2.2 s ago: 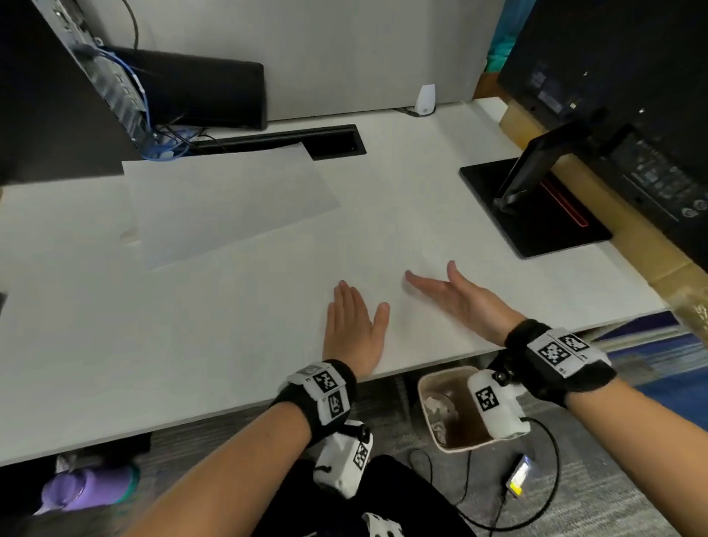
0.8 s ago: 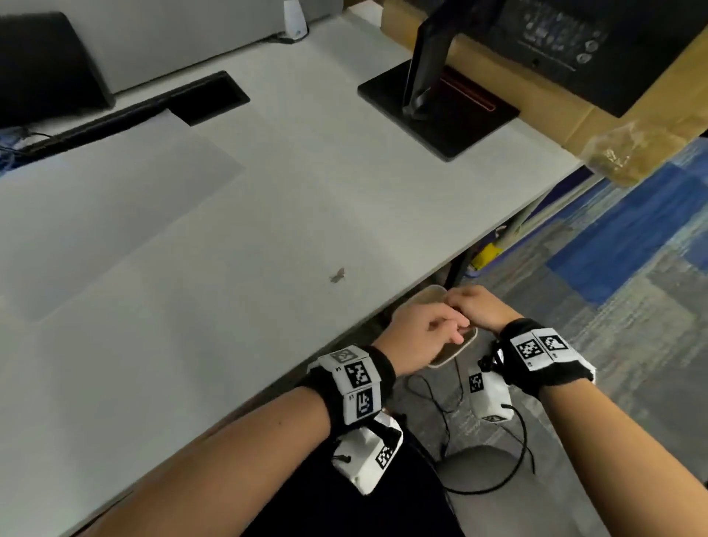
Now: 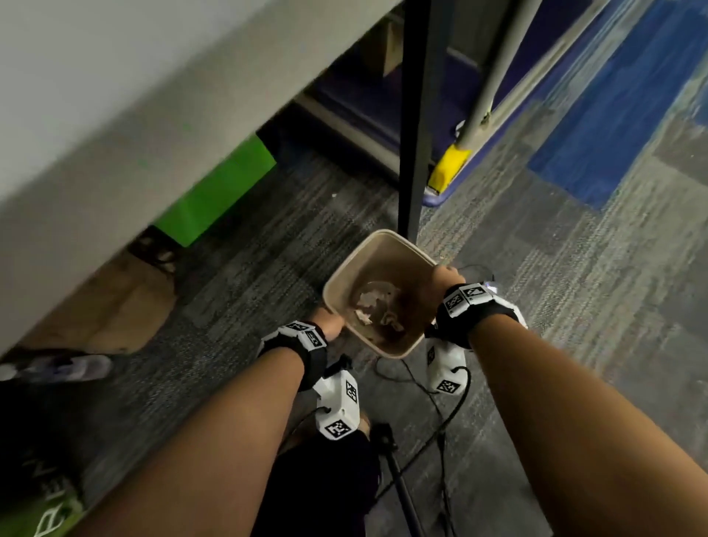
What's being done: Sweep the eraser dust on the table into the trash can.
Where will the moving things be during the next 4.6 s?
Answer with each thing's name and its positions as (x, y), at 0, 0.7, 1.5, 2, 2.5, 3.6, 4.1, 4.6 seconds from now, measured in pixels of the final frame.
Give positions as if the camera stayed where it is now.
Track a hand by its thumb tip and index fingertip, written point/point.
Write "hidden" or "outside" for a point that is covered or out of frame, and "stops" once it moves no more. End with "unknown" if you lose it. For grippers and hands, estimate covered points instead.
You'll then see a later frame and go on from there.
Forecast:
beige plastic trash can: (383, 293) (379, 301) hidden outside hidden hidden hidden hidden
right hand: (417, 288)/(432, 274) (449, 283)/(459, 279) (349, 351)/(375, 287) (320, 352)/(329, 311) (262, 371)/(280, 289) (144, 439)/(164, 382) (81, 471)/(96, 441) (138, 398)/(74, 455)

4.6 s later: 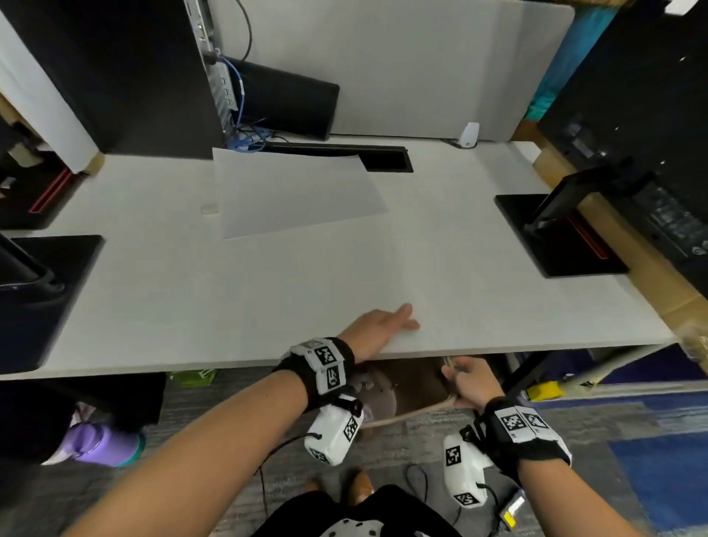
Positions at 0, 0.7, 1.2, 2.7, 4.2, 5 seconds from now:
beige plastic trash can: (402, 387) (409, 396) (411, 388) (429, 394) (490, 402) (508, 397)
left hand: (411, 306)/(418, 326) (392, 216)/(371, 213) (410, 274)/(405, 270) (463, 368)/(460, 386) (567, 358)/(548, 373) (586, 316)/(568, 303)
right hand: (444, 369)/(437, 369) (463, 374)/(459, 376) (465, 367)/(459, 372) (481, 369)/(472, 365) (547, 405)/(535, 397) (561, 407)/(550, 403)

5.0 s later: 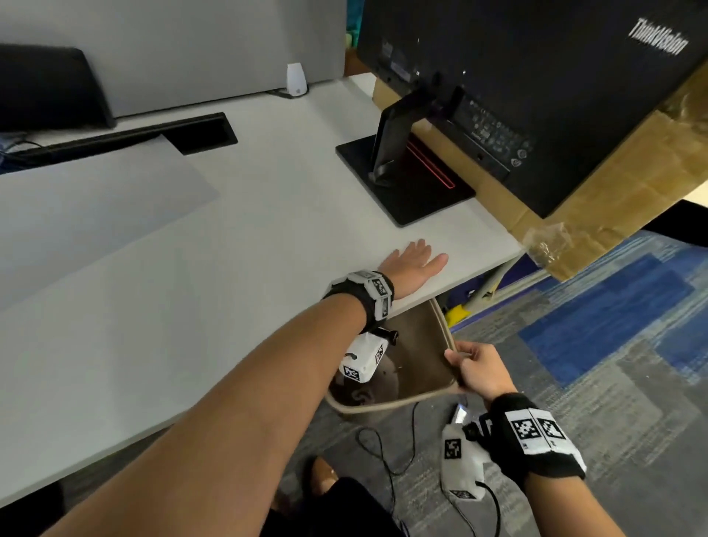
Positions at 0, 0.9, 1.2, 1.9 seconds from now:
beige plastic trash can: (398, 361) (358, 388) (343, 390) (340, 391)
left hand: (438, 262)/(425, 249) (313, 388)/(329, 377) (275, 383)/(267, 381) (306, 378)/(308, 388)
right hand: (445, 353)/(436, 351) (409, 394)/(407, 390) (398, 395)/(397, 391) (374, 388)/(373, 385)

